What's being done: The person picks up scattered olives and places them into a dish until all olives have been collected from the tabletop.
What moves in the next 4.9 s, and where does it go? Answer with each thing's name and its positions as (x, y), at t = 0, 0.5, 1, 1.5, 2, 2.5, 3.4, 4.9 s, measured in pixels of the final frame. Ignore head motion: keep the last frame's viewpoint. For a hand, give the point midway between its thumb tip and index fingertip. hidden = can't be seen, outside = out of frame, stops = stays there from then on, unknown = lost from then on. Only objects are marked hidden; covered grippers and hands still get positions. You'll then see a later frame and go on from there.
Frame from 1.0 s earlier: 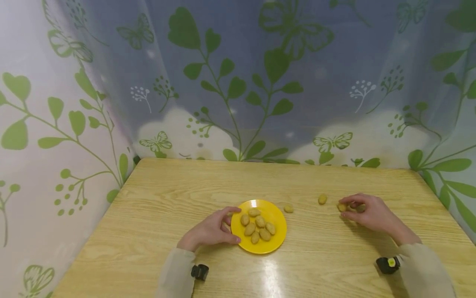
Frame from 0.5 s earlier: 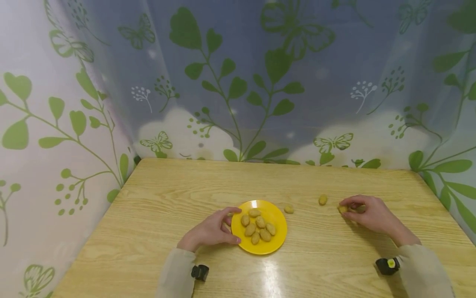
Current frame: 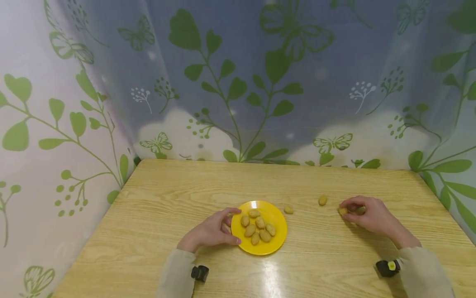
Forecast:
yellow-green olive: (342, 211) (341, 212) (338, 212) (329, 215) (322, 217) (314, 218) (298, 218) (272, 219)
right hand: (336, 209) (336, 209) (332, 210) (324, 213) (318, 215) (311, 216) (295, 216) (271, 217)

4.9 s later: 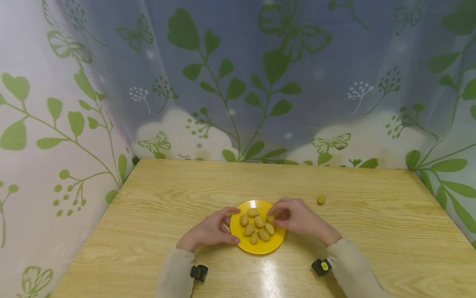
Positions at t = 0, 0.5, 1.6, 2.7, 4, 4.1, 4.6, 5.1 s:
right hand: (270, 216) (266, 217) (276, 212) (302, 204) (314, 196) stops

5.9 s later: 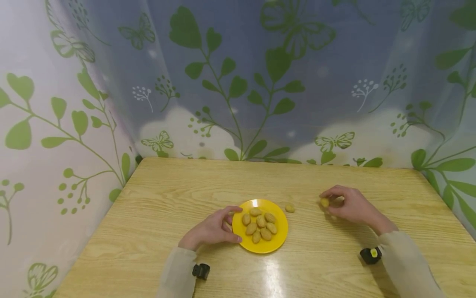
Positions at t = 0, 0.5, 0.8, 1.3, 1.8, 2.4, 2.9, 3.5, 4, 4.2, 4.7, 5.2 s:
yellow-green olive: (324, 203) (317, 206) (311, 208) (301, 211) (290, 211) (277, 208) (267, 207) (263, 210) (259, 212) stops
right hand: (319, 202) (313, 204) (307, 207) (298, 208) (288, 208) (275, 206) (265, 206) (262, 207) (261, 209) (262, 207) (273, 202) (286, 200)

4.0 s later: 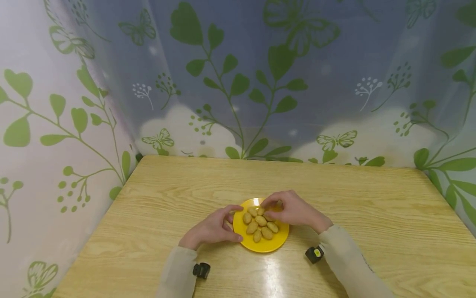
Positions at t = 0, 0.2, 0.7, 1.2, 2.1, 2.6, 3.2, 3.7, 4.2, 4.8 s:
yellow-green olive: (291, 207) (291, 207) (291, 207) (291, 207) (291, 207) (291, 207) (291, 207) (292, 208) (290, 207) (280, 209)
right hand: (262, 208) (263, 206) (275, 201) (287, 200) (292, 203) (291, 204) (290, 205) (291, 206) (289, 205) (280, 207)

